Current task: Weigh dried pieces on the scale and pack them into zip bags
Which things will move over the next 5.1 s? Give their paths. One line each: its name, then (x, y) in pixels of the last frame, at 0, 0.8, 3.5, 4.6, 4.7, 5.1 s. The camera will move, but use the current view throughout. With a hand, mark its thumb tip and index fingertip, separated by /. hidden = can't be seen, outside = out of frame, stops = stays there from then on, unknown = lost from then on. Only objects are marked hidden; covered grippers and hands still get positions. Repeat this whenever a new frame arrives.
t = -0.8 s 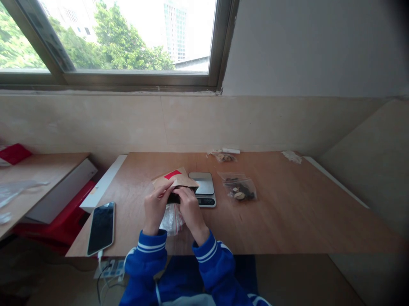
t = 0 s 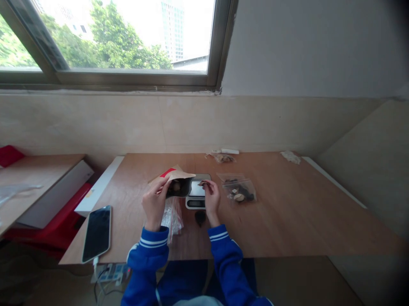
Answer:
left hand: (169, 182)/(167, 178) (165, 183)/(164, 180) (169, 192)/(169, 190) (168, 187)/(167, 186) (167, 185)/(166, 185) (164, 183)/(163, 183)
right hand: (206, 184)/(205, 182) (202, 181)/(203, 180) (161, 193)/(156, 189) (173, 199)/(163, 204) (180, 198)/(174, 202) (210, 187)/(209, 186)

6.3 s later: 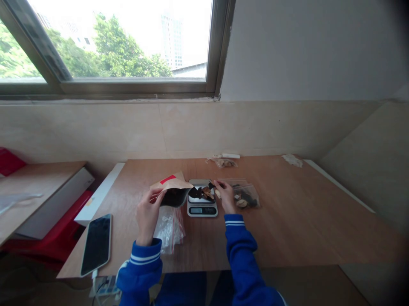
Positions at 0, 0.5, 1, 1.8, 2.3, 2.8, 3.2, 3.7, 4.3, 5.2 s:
round pale dried slice: (217, 194) hidden hidden hidden (209, 186) stops
left hand: (165, 192)/(163, 192) (166, 192)/(164, 192) (165, 193)/(164, 193) (166, 193)/(163, 193) (167, 193)/(164, 193) (170, 193)/(167, 194) (170, 194)/(168, 195) (169, 199)/(170, 201) (165, 200)/(165, 200) (161, 199)/(161, 199)
right hand: (213, 181)/(214, 182) (200, 180)/(202, 182) (202, 182)/(203, 181) (212, 176)/(211, 171) (209, 179)/(211, 178) (212, 176)/(208, 174) (178, 207)/(170, 203) (166, 195)/(159, 192) (168, 197)/(164, 193) (175, 211)/(167, 203)

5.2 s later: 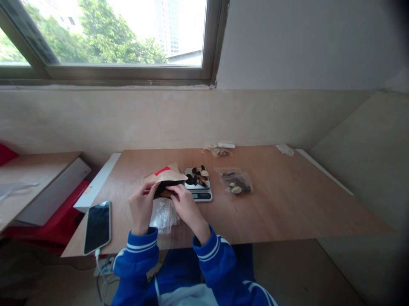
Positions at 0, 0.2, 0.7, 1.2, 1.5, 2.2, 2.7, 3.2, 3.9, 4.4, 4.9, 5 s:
curved dark dried piece: hidden hidden hidden hidden hidden (196, 157) (220, 198) (224, 204) stops
left hand: (158, 184)/(158, 184) (157, 183)/(156, 183) (158, 185)/(157, 187) (154, 183)/(153, 184) (153, 176)/(152, 178) (153, 179)/(152, 181) (154, 179)/(153, 180) (157, 179)/(155, 180) (161, 185)/(161, 185) (166, 188)/(166, 189) stops

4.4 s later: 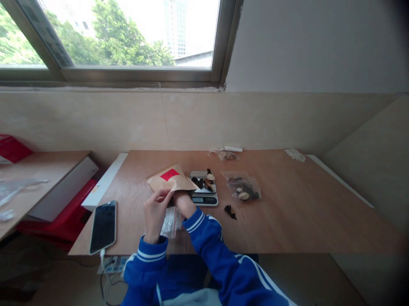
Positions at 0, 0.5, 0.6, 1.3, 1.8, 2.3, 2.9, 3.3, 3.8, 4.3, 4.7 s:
curved dark dried piece: (230, 212) (230, 212) (230, 212) (230, 212) (230, 212) (230, 212) (230, 212) (231, 217) (207, 173) hidden hidden
small dark brown dried piece: hidden hidden hidden (217, 187) (215, 173) (213, 171) (210, 176) stops
left hand: (173, 193)/(172, 193) (172, 191)/(171, 191) (172, 191)/(171, 191) (169, 188)/(167, 188) (168, 185)/(166, 186) (169, 186)/(167, 187) (167, 186)/(165, 186) (166, 185)/(165, 186) (164, 187)/(162, 187) (162, 185)/(160, 185) (165, 184)/(163, 184)

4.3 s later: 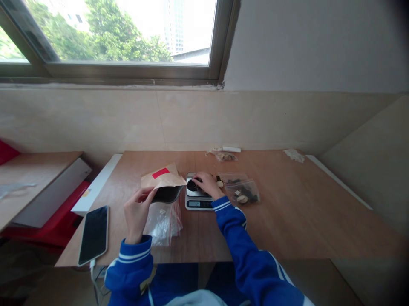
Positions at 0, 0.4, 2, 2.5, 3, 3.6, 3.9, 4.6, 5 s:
kraft paper pouch with red label: (164, 181) (164, 179) (165, 182) (165, 180) (165, 174) (158, 165) stops
clear zip bag: (163, 223) (163, 223) (163, 223) (163, 223) (163, 223) (163, 223) (163, 223) (159, 218) (158, 215)
left hand: (156, 190)/(154, 189) (159, 189)/(158, 188) (163, 195)/(161, 194) (159, 190)/(159, 190) (156, 167)/(155, 167) (139, 172)/(134, 165) (139, 186)/(136, 182) (174, 218)/(170, 223) (169, 212)/(166, 221)
right hand: (194, 178)/(193, 178) (169, 209)/(157, 206) (155, 190)/(154, 187) (160, 198)/(160, 196) (208, 181)/(207, 182) (191, 192)/(190, 191) (195, 191)/(194, 188) (218, 222)/(211, 217) (206, 225)/(202, 219)

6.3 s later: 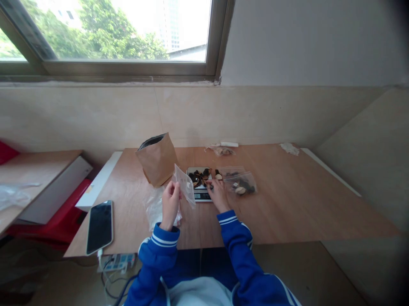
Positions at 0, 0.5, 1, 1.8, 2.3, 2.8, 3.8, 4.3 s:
clear zip bag: (183, 187) (184, 193) (181, 196) (184, 196) (187, 196) (184, 196) (179, 201) (180, 202)
left hand: (179, 182)/(178, 193) (181, 187)/(180, 198) (177, 188)/(178, 198) (181, 188)/(182, 198) (184, 190)/(184, 200) (183, 190)/(182, 200) stops
right hand: (209, 186)/(206, 183) (201, 181)/(200, 181) (194, 190)/(188, 185) (205, 177)/(202, 173) (202, 184)/(199, 181) (207, 180)/(204, 176) (202, 177)/(200, 171) (206, 172)/(203, 167)

